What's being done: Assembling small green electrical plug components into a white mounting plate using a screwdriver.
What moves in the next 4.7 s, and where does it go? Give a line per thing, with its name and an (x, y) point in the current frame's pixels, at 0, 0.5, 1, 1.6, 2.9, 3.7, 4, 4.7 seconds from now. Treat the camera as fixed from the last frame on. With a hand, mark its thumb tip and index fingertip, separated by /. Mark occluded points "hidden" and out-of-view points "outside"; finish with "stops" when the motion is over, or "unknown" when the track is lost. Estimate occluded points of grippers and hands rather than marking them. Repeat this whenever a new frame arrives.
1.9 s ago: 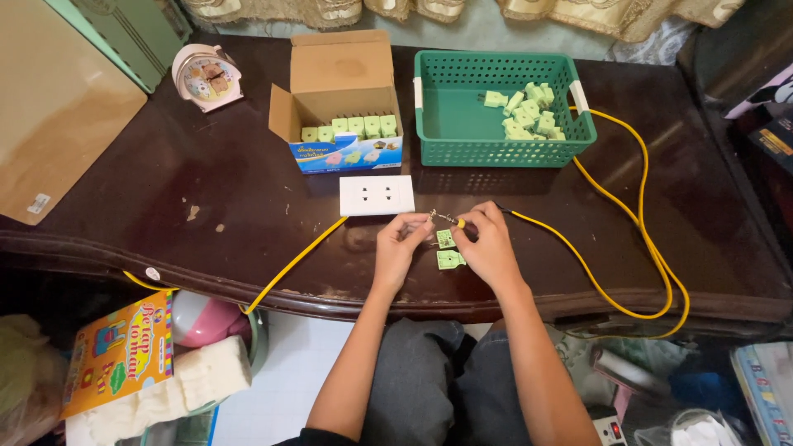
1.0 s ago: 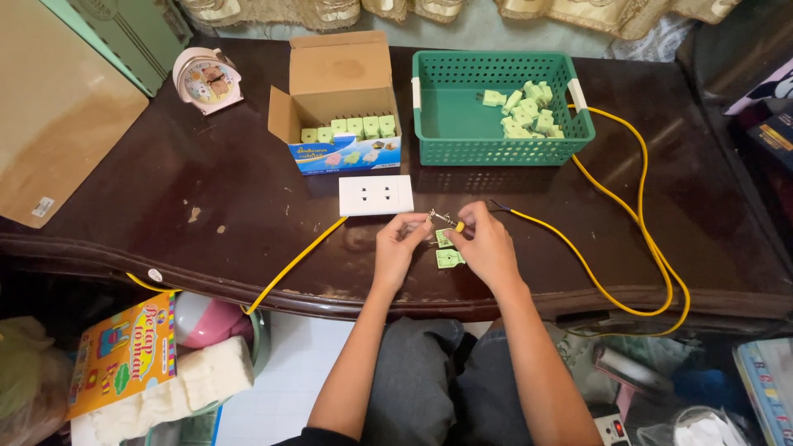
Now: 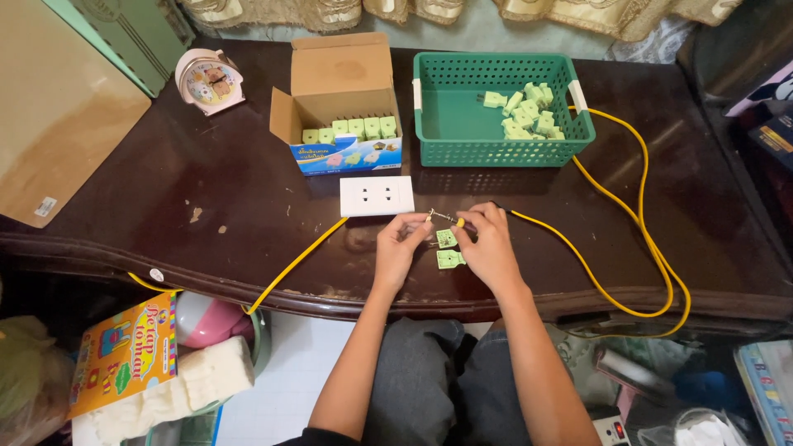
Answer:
right hand: (453, 230)/(457, 217) (452, 236)/(461, 222) (449, 237)/(459, 223) (449, 233)/(455, 225) (461, 231)/(464, 227) (457, 233)/(464, 227) (460, 239)/(468, 227) (460, 237)/(470, 230)

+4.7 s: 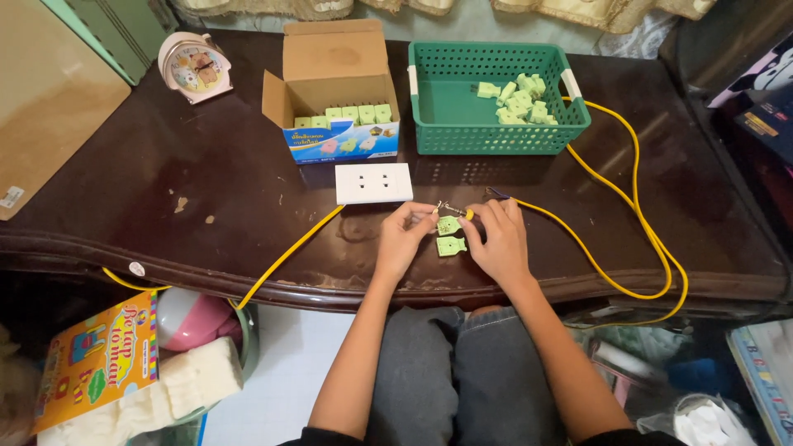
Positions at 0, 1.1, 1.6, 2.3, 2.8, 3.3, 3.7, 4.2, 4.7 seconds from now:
brass plug pin: (441, 229) (441, 229) (439, 230) (437, 204) stops
left hand: (438, 218)/(437, 208) (433, 226)/(427, 226) (434, 230)/(430, 233) (430, 211)/(430, 207) (440, 211)/(437, 199) (442, 214)/(439, 202) stops

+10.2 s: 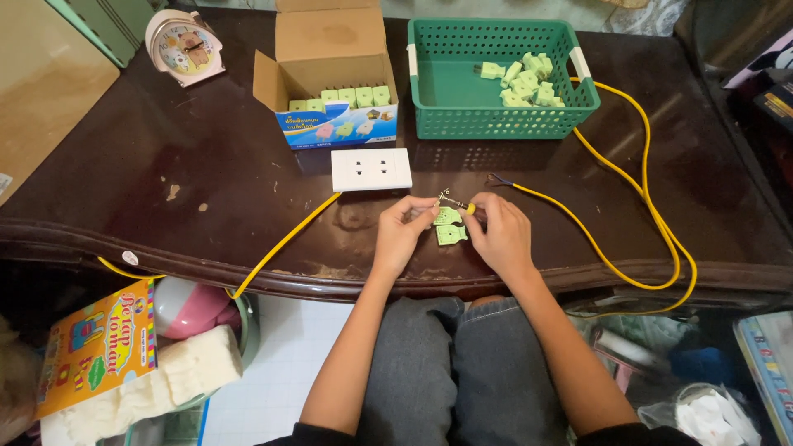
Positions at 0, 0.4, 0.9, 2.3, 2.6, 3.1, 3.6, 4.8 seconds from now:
yellow and maroon screwdriver: (472, 208) (473, 204) (473, 205) (472, 208) (472, 208) (474, 203) (528, 171) (534, 190)
yellow electrical cable: (646, 193) (646, 193) (646, 193) (646, 193) (646, 193) (646, 193) (646, 193) (632, 185)
left hand: (438, 211)/(436, 199) (438, 212)/(437, 200) (440, 211)/(437, 200) (438, 211)/(436, 199) (439, 211)/(436, 200) (439, 211)/(436, 199) (430, 206)/(427, 195) (431, 209)/(426, 187)
right hand: (463, 215)/(475, 206) (463, 209)/(468, 198) (463, 210)/(470, 200) (459, 212)/(471, 202) (461, 213)/(476, 206) (467, 210)/(471, 197) (520, 176)/(529, 164) (468, 211)/(473, 206)

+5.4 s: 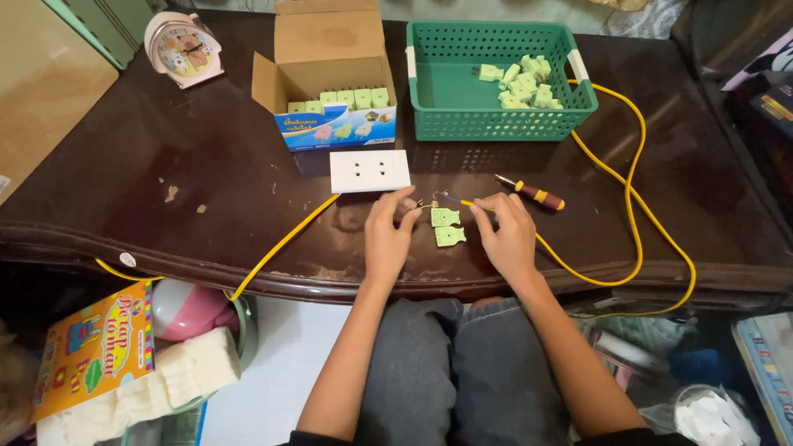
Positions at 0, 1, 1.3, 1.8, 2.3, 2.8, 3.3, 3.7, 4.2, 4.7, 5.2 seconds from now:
brass plug pin: (420, 203) (415, 199) (415, 198) (419, 205) (423, 211) (427, 207) (429, 206) (432, 206) stops
brass plug pin: (429, 206) (425, 215) (424, 215) (424, 217) (421, 223) (424, 220) (426, 222) (429, 226) (434, 226) (432, 222) (430, 220)
left hand: (420, 212)/(414, 192) (409, 204)/(402, 207) (411, 205)/(405, 207) (415, 210)/(410, 209) (421, 213)/(416, 200) (420, 207)/(418, 200) (425, 205)/(423, 199) (428, 204)/(429, 202) (426, 211)/(432, 212) stops
right hand: (473, 208)/(478, 208) (472, 211)/(474, 211) (470, 211)/(474, 212) (469, 212)/(473, 212) (464, 217)/(467, 217) (468, 217)/(474, 216) (471, 217)/(480, 216) (468, 220)/(473, 219) (469, 219)/(472, 217) (460, 220)/(471, 220) (458, 221)/(470, 222)

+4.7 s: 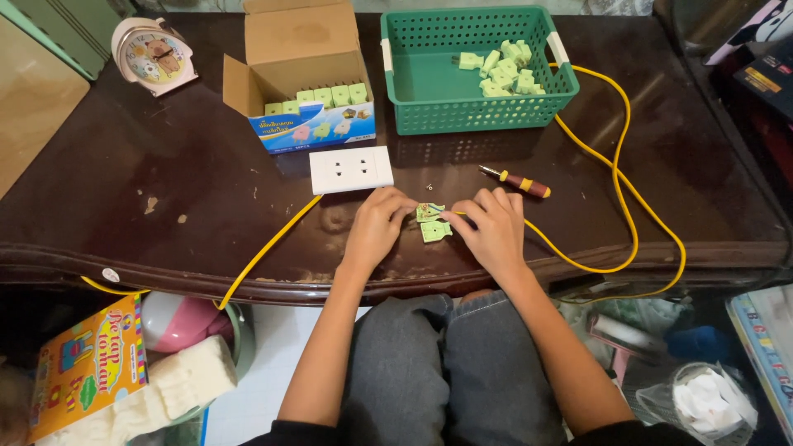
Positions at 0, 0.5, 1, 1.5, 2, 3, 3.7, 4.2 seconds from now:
green plug cover half: (435, 230) (435, 230) (435, 230) (435, 230) (435, 230) (435, 230) (435, 236) (430, 210)
left hand: (408, 207)/(416, 207) (408, 209)/(415, 210) (409, 210)/(415, 212) (409, 213)/(416, 215) (416, 208)/(419, 198) (421, 219)/(424, 215) (430, 247)/(429, 235) (424, 223)/(426, 207)

